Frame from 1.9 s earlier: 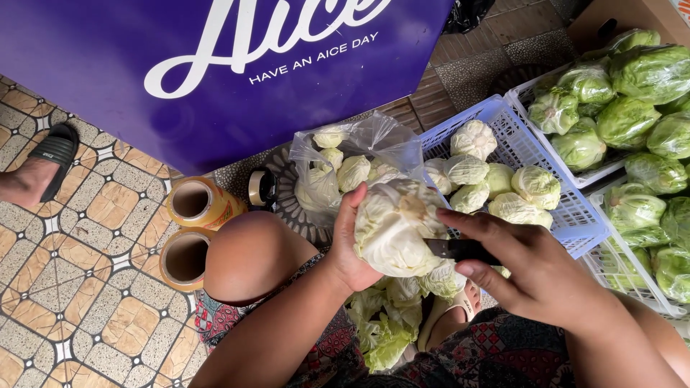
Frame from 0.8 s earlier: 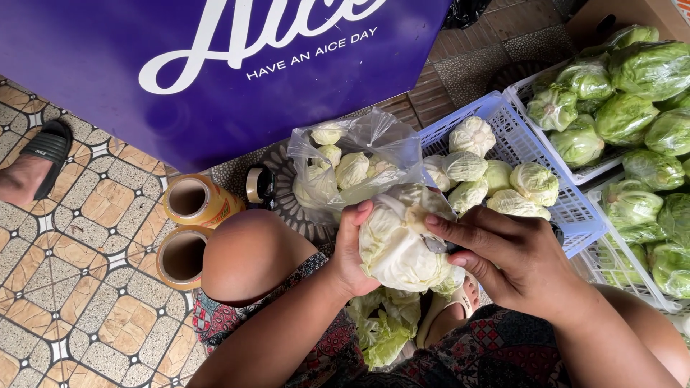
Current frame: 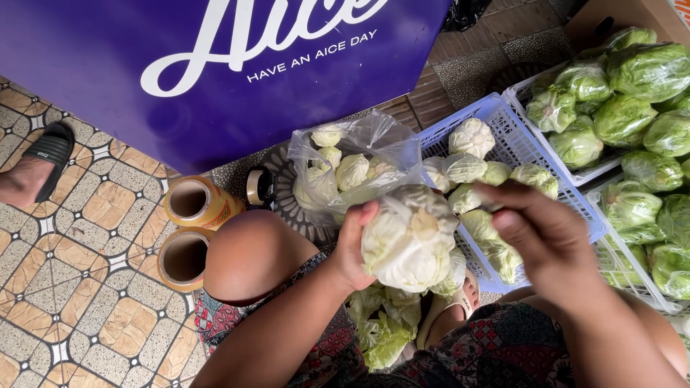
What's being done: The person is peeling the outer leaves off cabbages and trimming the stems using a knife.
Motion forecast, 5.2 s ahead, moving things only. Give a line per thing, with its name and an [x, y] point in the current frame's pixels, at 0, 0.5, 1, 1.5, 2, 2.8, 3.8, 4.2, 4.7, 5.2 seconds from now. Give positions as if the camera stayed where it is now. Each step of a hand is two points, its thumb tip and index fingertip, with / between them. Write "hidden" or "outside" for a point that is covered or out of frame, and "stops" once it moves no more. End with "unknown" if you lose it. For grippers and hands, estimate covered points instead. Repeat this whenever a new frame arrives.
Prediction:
pale trimmed cabbage: [408, 239] [414, 225] [406, 213] [401, 206] [401, 216] [403, 219] [399, 216] [402, 217] [403, 209] [402, 208]
black-handled knife: [491, 207] [489, 222] [473, 220] [470, 221] [451, 229] [450, 232] [453, 222] [453, 220] [472, 222] [477, 231]
left hand: [368, 202]/[420, 200] [357, 177]/[433, 190] [357, 170]/[423, 176] [349, 167]/[408, 181] [373, 176]/[403, 188] [381, 195]/[391, 192] [384, 208]/[372, 171] [381, 206]/[377, 172] [388, 207]/[381, 171] [392, 212]/[387, 172]
right hand: [490, 229]/[473, 199] [500, 232]/[460, 179] [488, 223]/[443, 179] [465, 234]/[444, 183] [450, 247]/[426, 205] [446, 247]/[424, 205] [444, 235]/[429, 197] [446, 232]/[431, 197] [443, 224]/[431, 192] [450, 216]/[441, 188]

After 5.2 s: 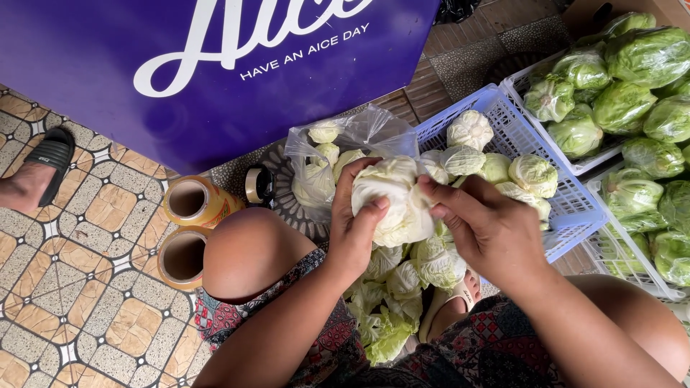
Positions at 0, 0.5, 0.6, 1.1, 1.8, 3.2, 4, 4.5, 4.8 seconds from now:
pale trimmed cabbage: [394, 202] [396, 204] [399, 212] [405, 241] [407, 240] [446, 193] [517, 215] [526, 222] [526, 222]
black-handled knife: [467, 222] [472, 231] [465, 231] [467, 253] [454, 242] [495, 203] [552, 190] [587, 181] [581, 153]
left hand: [384, 205]/[377, 166] [360, 196]/[372, 181] [369, 196]/[383, 176] [390, 202]/[403, 212] [387, 203]/[401, 211] [446, 233]/[452, 173] [349, 128]/[336, 107] [378, 164]/[375, 152] [378, 182]/[383, 173]
right hand: [440, 208]/[431, 180] [473, 246]/[447, 186] [466, 249]/[441, 197] [468, 268]/[434, 222] [457, 253]/[431, 217] [464, 186]/[459, 169] [511, 214]/[540, 204] [559, 178]/[567, 170] [548, 151]/[568, 119]

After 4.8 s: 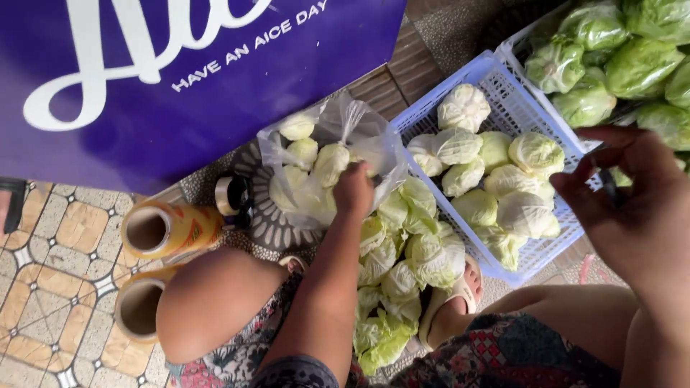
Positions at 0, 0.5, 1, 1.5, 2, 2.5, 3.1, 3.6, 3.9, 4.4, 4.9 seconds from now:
black-handled knife: [606, 181] [566, 180] [584, 180] [488, 243] [460, 257] [456, 262] [442, 282] [476, 254] [474, 238] [433, 286] [433, 312]
pale cabbage with wrinkled leaves: [331, 163] [336, 160] [333, 151] [379, 275] [374, 270] [340, 276] [354, 291] [332, 285] [382, 240] [330, 270] [363, 277]
left hand: [363, 183]/[368, 172] [347, 176]/[329, 149] [339, 137]/[309, 130] [372, 277]/[348, 213] [323, 275]/[325, 209] [300, 245]/[354, 211] [304, 265]/[345, 209] [262, 247]/[359, 218] [319, 266]/[332, 207] [286, 276]/[317, 196] [299, 250]/[378, 232]
right hand: [561, 177]/[589, 134] [537, 179]/[544, 150] [540, 177]/[542, 160] [450, 210]/[440, 200] [408, 271]/[407, 197] [402, 268]/[397, 218] [414, 262]/[406, 268] [428, 247]/[427, 226] [440, 219]/[442, 184] [407, 245]/[407, 245] [393, 283]/[381, 289]

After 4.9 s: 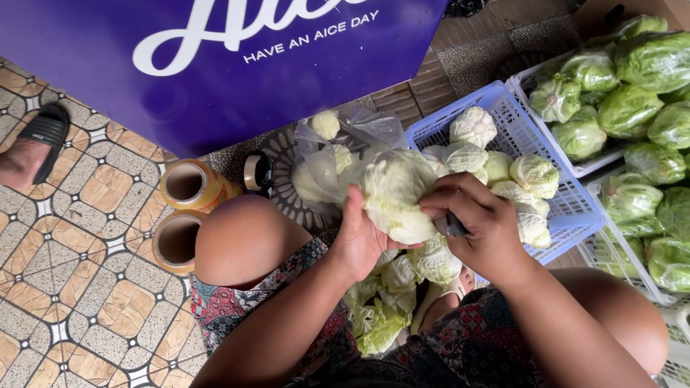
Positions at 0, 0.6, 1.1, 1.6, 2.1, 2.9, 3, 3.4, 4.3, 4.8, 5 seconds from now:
black-handled knife: [454, 224] [539, 160] [566, 131] [541, 170] [518, 207] [512, 187] [508, 189] [474, 191] [435, 217] [428, 217] [428, 217]
pale cabbage with wrinkled leaves: [399, 197] [435, 232] [424, 236] [410, 216] [413, 227] [406, 222] [407, 219] [387, 199] [377, 207] stops
large pale green cabbage leaf: [408, 199] [473, 179] [485, 177] [491, 199] [469, 216] [422, 187] stops
left hand: [343, 181]/[405, 185] [414, 230]/[422, 213] [397, 218]/[415, 196] [351, 183]/[397, 180] [394, 199]/[410, 203] [363, 197]/[399, 186] [358, 192]/[393, 188] [338, 176]/[406, 178] [373, 202]/[369, 159] [380, 208]/[366, 157] [381, 212]/[368, 157]
right hand: [423, 202]/[414, 204] [526, 150]/[522, 149] [541, 130]/[518, 127] [486, 184]/[490, 171] [483, 212]/[483, 199] [484, 203]/[486, 178] [485, 199]/[484, 184] [471, 205]/[446, 169] [432, 228]/[418, 186] [421, 230]/[411, 184] [420, 229]/[413, 187]

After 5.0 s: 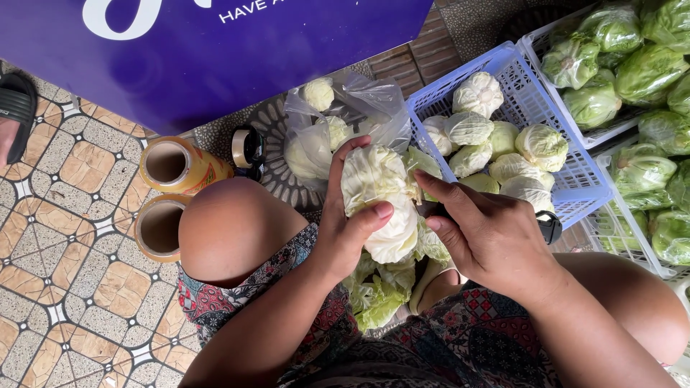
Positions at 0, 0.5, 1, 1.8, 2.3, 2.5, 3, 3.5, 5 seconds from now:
black-handled knife: [438, 210] [451, 211] [453, 214] [464, 211] [485, 209] [494, 209] [504, 204] [497, 199] [453, 216]
pale cabbage with wrinkled leaves: [381, 203] [386, 208] [389, 209] [390, 208] [393, 208] [387, 206] [396, 209] [382, 190] [384, 189]
left hand: [385, 207]/[369, 141] [390, 220]/[378, 144] [394, 239]/[372, 146] [391, 242]/[370, 143] [402, 255]/[374, 149] [389, 251]/[365, 137] [405, 238]/[386, 145] [328, 218]/[386, 145] [350, 195]/[392, 159]
right hand: [429, 223]/[422, 175] [433, 224]/[428, 184] [438, 228]/[429, 191] [451, 213]/[426, 195] [447, 204]/[437, 172] [496, 180]/[468, 145] [448, 204]/[451, 184] [458, 187]/[445, 173] [447, 230]/[436, 177]

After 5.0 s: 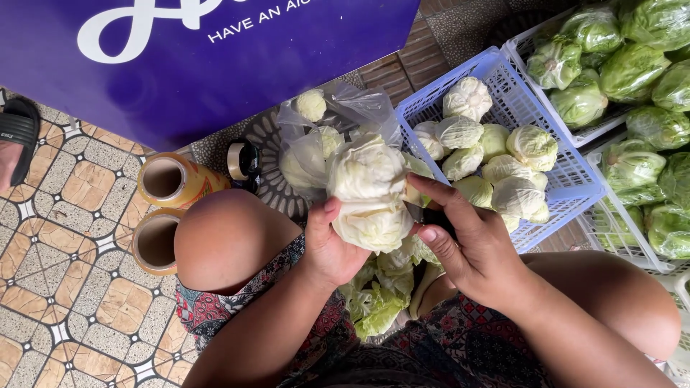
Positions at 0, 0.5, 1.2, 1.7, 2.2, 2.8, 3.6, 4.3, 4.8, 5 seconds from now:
black-handled knife: [433, 218] [423, 223] [428, 233] [455, 221] [521, 172] [424, 218] [414, 214] [420, 218] [428, 214] [429, 203]
pale cabbage with wrinkled leaves: [369, 195] [365, 194] [353, 198] [369, 199] [366, 205] [360, 195] [358, 202] [357, 210] [362, 219] [373, 221]
left hand: [335, 202]/[377, 165] [330, 201]/[369, 160] [344, 238]/[345, 169] [366, 235]/[339, 159] [334, 228]/[354, 159] [343, 222]/[355, 168] [333, 228]/[350, 170] [340, 247]/[347, 179] [324, 241]/[348, 170] [320, 237]/[350, 167]
right hand: [428, 231]/[416, 181] [420, 232]/[410, 176] [421, 246]/[410, 186] [406, 222]/[418, 202] [481, 166]/[484, 167] [418, 228]/[410, 182] [414, 225]/[405, 180] [416, 230]/[407, 184] [429, 226]/[408, 190] [436, 204]/[421, 176]

